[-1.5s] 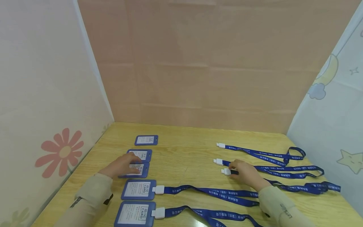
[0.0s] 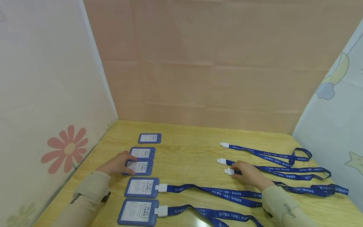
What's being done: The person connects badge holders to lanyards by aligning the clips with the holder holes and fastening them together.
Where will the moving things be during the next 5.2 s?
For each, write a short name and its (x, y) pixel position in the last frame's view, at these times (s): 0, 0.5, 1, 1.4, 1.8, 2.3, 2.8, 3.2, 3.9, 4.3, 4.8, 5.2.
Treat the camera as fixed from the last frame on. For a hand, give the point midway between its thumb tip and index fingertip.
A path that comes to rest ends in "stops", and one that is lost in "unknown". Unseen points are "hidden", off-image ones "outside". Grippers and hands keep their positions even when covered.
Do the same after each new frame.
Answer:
blue badge holder: (138, 167) (140, 167) (142, 168) (143, 167) stops
blue lanyard with white clip: (291, 189) (291, 189) (289, 189) (286, 188) (283, 188) (279, 187) (277, 187) (274, 186) (270, 185) (268, 185) (265, 184) (262, 183)
left hand: (137, 170) (140, 171) (142, 171) (143, 171) stops
right hand: (235, 176) (235, 174) (233, 169) (231, 167) (228, 166) (223, 166) (220, 166) (217, 166) (213, 166) (210, 166) (207, 166) (204, 166)

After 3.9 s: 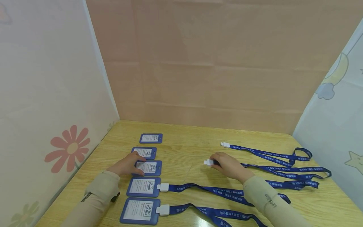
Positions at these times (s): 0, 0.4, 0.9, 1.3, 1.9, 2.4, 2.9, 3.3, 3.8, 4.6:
blue lanyard with white clip: (271, 184) (268, 184) (266, 183) (262, 182) (258, 182) (254, 182) (251, 182) (247, 181) (243, 181) (238, 180)
right hand: (214, 166) (211, 166) (208, 166) (205, 166) (200, 166) (197, 167) (194, 168) (191, 170) (187, 169) (182, 171)

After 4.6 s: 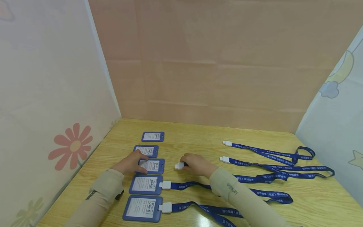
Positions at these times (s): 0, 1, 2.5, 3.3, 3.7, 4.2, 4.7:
blue lanyard with white clip: (240, 179) (233, 178) (228, 177) (227, 176) stops
right hand: (184, 169) (175, 169) (170, 170) stops

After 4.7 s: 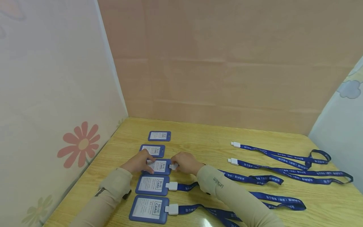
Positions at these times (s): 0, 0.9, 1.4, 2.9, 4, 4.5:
blue badge holder: (153, 150) (153, 150) (153, 150) (153, 151) (156, 150) (160, 151)
blue lanyard with white clip: (234, 177) (235, 178) (222, 173) stops
left hand: (156, 170) (156, 170) (156, 170) (157, 159) (157, 152) (162, 152)
right hand: (177, 172) (177, 171) (228, 160) (239, 164) (238, 165) (237, 160)

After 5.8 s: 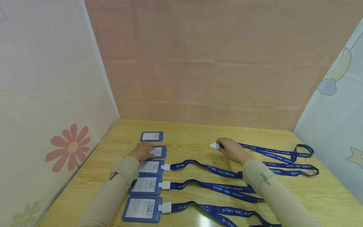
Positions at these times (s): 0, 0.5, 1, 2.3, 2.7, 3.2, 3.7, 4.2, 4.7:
blue lanyard with white clip: (271, 166) (265, 165) (258, 164) (245, 162) (241, 160) (236, 160) (231, 159) (229, 158) (228, 159)
right hand: (220, 149) (214, 148) (204, 149) (190, 151) (186, 152) (182, 153) (178, 153) stops

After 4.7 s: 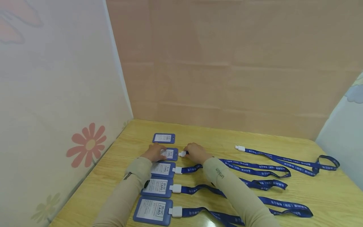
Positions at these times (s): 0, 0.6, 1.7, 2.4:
right hand: (186, 156) (185, 157) (184, 157) (199, 152)

